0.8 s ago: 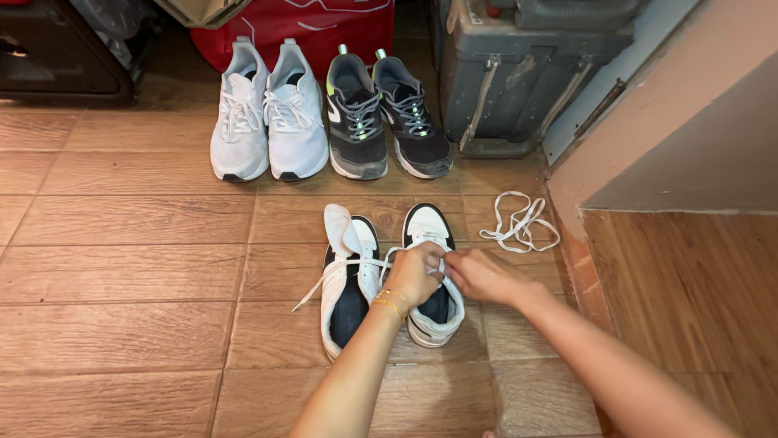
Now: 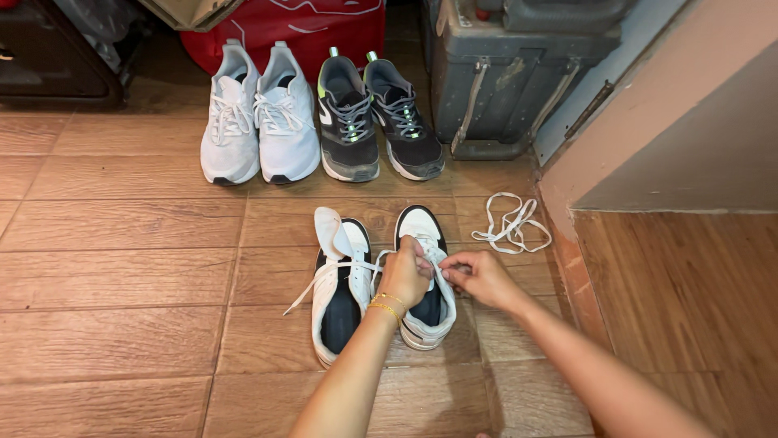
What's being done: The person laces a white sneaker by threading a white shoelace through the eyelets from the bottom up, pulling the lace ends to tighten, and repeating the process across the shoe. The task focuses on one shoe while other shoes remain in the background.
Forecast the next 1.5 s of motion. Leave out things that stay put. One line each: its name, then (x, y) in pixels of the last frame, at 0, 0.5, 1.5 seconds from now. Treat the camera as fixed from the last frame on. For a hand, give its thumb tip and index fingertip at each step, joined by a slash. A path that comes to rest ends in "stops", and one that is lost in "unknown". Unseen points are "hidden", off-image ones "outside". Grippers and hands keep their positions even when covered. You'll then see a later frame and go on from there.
left hand: (430, 270)/(419, 253) (433, 271)/(420, 261) (449, 289)/(442, 270)
right hand: (445, 274)/(439, 269) (445, 274)/(440, 269) (453, 271)/(452, 279)

